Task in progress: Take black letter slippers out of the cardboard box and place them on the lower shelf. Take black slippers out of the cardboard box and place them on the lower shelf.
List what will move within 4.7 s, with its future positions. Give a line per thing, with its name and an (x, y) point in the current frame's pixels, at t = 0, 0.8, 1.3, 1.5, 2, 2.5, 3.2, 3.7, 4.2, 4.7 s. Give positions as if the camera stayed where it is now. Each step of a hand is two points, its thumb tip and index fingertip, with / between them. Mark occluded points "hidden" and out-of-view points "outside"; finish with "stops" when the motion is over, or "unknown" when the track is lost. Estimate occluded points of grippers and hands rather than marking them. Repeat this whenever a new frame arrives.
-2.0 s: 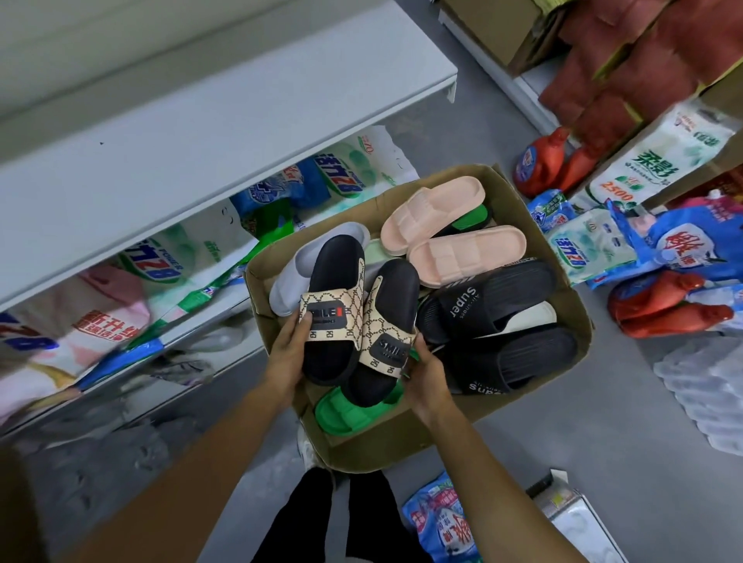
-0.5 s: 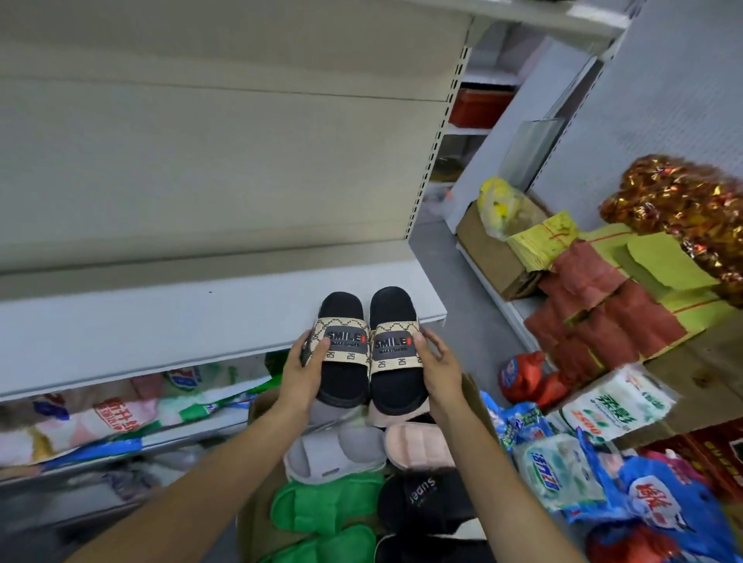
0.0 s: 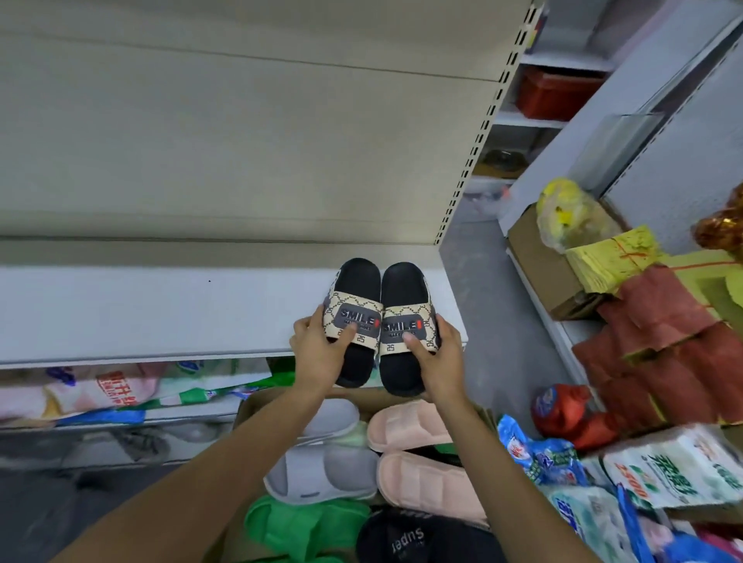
black slipper with beige SMILE strap: (353, 319) (356, 290) stops
black slipper with beige SMILE strap: (407, 325) (407, 295) stops
black Super slipper: (424, 540) (424, 540) (424, 540) (424, 540) (429, 555) (367, 454) (351, 465) (371, 456) (320, 404) (211, 381)
black Super slipper: outside outside outside outside outside (418, 505) (409, 497) (435, 495) (394, 428) (279, 382)
left hand: (352, 325)/(334, 311) (312, 331)/(323, 321) (345, 513)/(358, 499) (390, 549)/(393, 529) (413, 560)/(412, 537) (351, 464)/(356, 447) (352, 477)/(344, 444) (364, 461)/(356, 427) (296, 419)/(287, 377) (194, 384)/(176, 360)
right hand: (401, 332)/(420, 317) (428, 342)/(440, 320) outside outside outside (433, 513)/(424, 512) (405, 523)/(428, 501) (453, 503)/(468, 484) (402, 448)/(429, 413) (273, 386)/(289, 363)

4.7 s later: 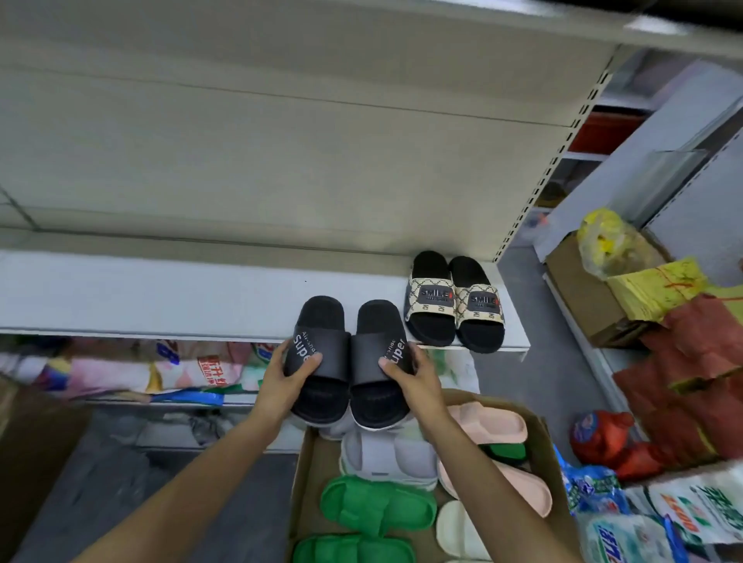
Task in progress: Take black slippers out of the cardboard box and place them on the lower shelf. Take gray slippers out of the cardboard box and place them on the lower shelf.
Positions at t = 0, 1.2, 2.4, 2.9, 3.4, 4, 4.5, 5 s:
black Super slipper: (319, 360) (321, 292) stops
black Super slipper: (380, 363) (364, 295) stops
gray slipper: (339, 430) (339, 430) (375, 415) (386, 421) (371, 440) (366, 451) (329, 423) (217, 377)
gray slipper: (388, 456) (388, 456) (387, 449) (405, 448) (403, 492) (407, 497) (384, 471) (271, 400)
left hand: (318, 357)/(297, 339) (319, 290)/(308, 291) (359, 408)/(346, 402) (380, 428)/(374, 417) (369, 444)/(361, 427) (365, 460)/(354, 432) (315, 448)/(302, 420) (189, 397)/(178, 372)
right hand: (380, 364)/(392, 347) (372, 295)/(379, 285) (397, 456)/(395, 487) (423, 462)/(409, 460) (419, 493)/(427, 490) (416, 498)/(432, 488) (380, 487)/(415, 449) (262, 415)/(298, 376)

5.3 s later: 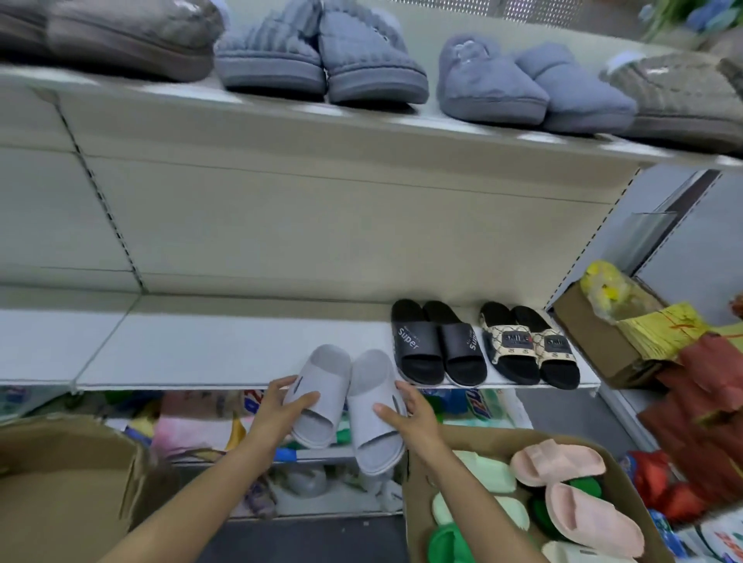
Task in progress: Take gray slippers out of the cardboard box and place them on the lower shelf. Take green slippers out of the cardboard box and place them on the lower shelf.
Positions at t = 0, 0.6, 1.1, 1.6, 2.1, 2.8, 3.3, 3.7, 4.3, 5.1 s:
gray slipper: (319, 395) (315, 384) (319, 353) (320, 340) stops
gray slipper: (375, 410) (362, 379) (359, 348) (358, 339) stops
green slipper: (449, 546) (449, 546) (449, 546) (449, 546) (449, 546) (449, 546) (478, 557) (457, 539) (490, 523) (371, 386)
green slipper: outside outside outside outside outside outside outside outside outside (427, 414)
left hand: (317, 396)/(299, 383) (310, 387)/(293, 377) (324, 351)/(306, 361) (316, 346)/(302, 331) (394, 376)/(400, 357) (505, 542)/(517, 519) outside/(479, 528) (475, 546)/(466, 516) (503, 514)/(495, 495) (367, 396)/(352, 373)
right hand: (376, 411)/(389, 390) (351, 374)/(370, 366) (357, 346)/(380, 336) (363, 339)/(374, 335) (420, 381)/(427, 366) outside outside outside outside (437, 416)/(450, 399)

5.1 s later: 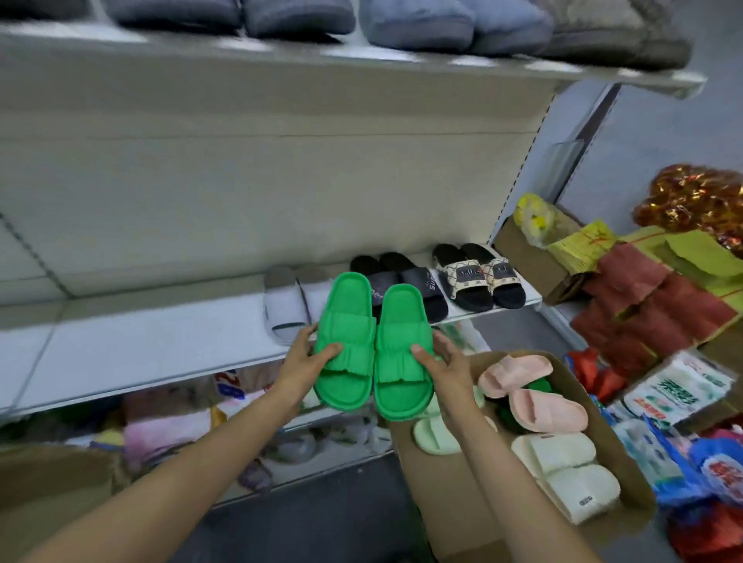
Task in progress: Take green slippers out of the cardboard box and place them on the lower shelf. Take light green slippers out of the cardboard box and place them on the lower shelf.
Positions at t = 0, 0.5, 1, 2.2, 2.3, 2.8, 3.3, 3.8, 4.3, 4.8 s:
green slipper: (345, 340) (199, 377) (177, 383) (173, 329) stops
green slipper: (403, 351) (250, 366) (230, 365) (219, 317) stops
light green slipper: (434, 403) (434, 403) (434, 403) (434, 403) (434, 403) (434, 403) (434, 403) (434, 403) (452, 396) (440, 422)
light green slipper: (439, 435) (439, 435) (439, 435) (439, 435) (439, 435) (439, 435) (439, 435) (439, 435) (439, 435) (463, 462)
left hand: (344, 347)/(326, 330) (179, 386)/(160, 376) (159, 378)/(148, 380) (157, 319)/(149, 297) (166, 310)/(163, 287) (282, 324)/(284, 300) (474, 375)/(478, 353) (510, 412)/(514, 399) (447, 397)/(441, 383) (447, 410)/(441, 402)
right hand: (412, 349)/(422, 333) (242, 361)/(248, 347) (210, 359)/(221, 348) (219, 305)/(226, 292) (220, 301)/(223, 280) (308, 324)/(311, 298) (500, 388)/(507, 368) (554, 449)/(558, 439) (476, 442)/(479, 453) (477, 438)/(487, 451)

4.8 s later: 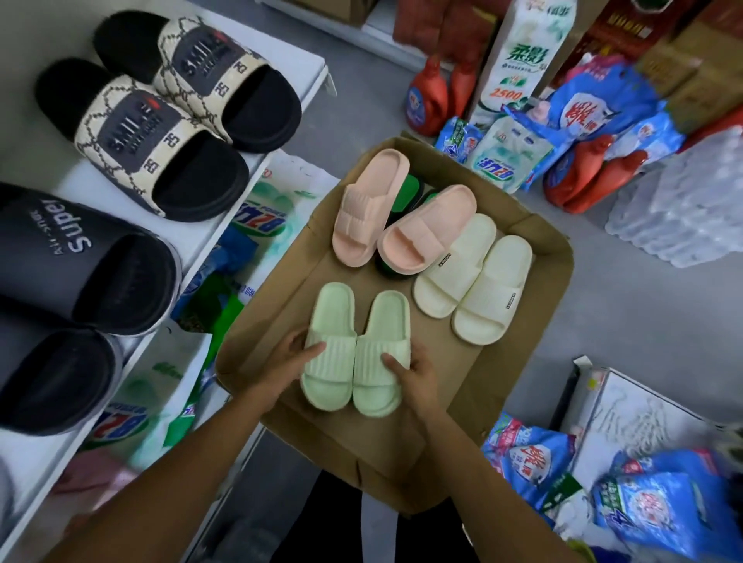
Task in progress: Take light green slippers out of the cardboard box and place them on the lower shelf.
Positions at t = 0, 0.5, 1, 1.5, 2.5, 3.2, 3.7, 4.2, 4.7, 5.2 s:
light green slipper: (330, 346) (337, 370) outside hidden hidden hidden outside hidden hidden hidden
light green slipper: (382, 353) (404, 352) (375, 393) outside hidden outside outside outside stops
left hand: (324, 345)/(311, 330) (331, 382)/(310, 356) outside unknown
right hand: (379, 355)/(398, 341) (424, 375)/(436, 341) (428, 527)/(435, 397) unknown

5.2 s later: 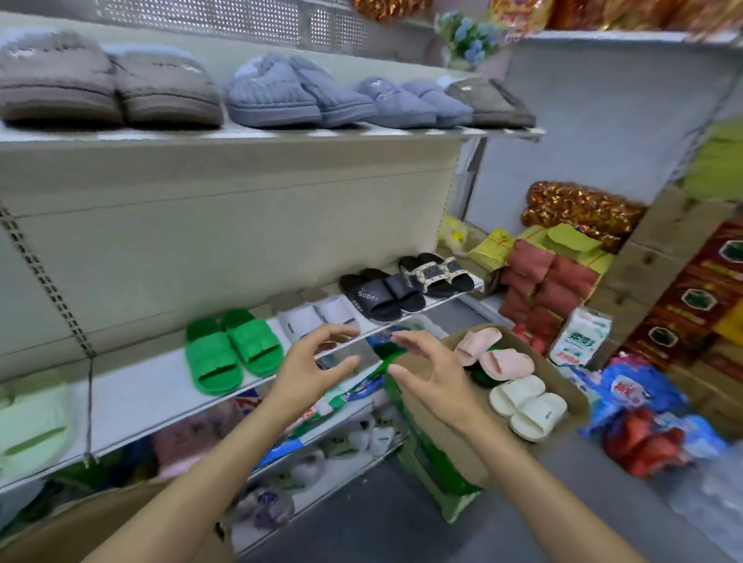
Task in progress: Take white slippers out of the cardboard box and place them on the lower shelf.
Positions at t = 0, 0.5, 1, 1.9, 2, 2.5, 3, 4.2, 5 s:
white slipper: (517, 394) (517, 394) (517, 394) (518, 394) (518, 394) (515, 391) (536, 355) (428, 334) (110, 522)
white slipper: (537, 416) (537, 416) (537, 416) (538, 417) (538, 418) (540, 412) (567, 382) (473, 334) (214, 460)
left hand: (359, 359)/(359, 337) (498, 369)/(502, 349) (498, 360)/(504, 348) (515, 385)/(506, 393) (518, 384)/(504, 393) (521, 369)/(509, 380) (543, 337)/(530, 342) (444, 334)/(417, 327) (71, 557)/(53, 533)
right hand: (390, 365)/(393, 336) (516, 378)/(519, 358) (525, 388)/(534, 377) (544, 404)/(549, 414) (543, 401)/(556, 415) (553, 394)/(560, 404) (579, 359)/(588, 378) (509, 333)/(498, 321) (209, 493)/(231, 433)

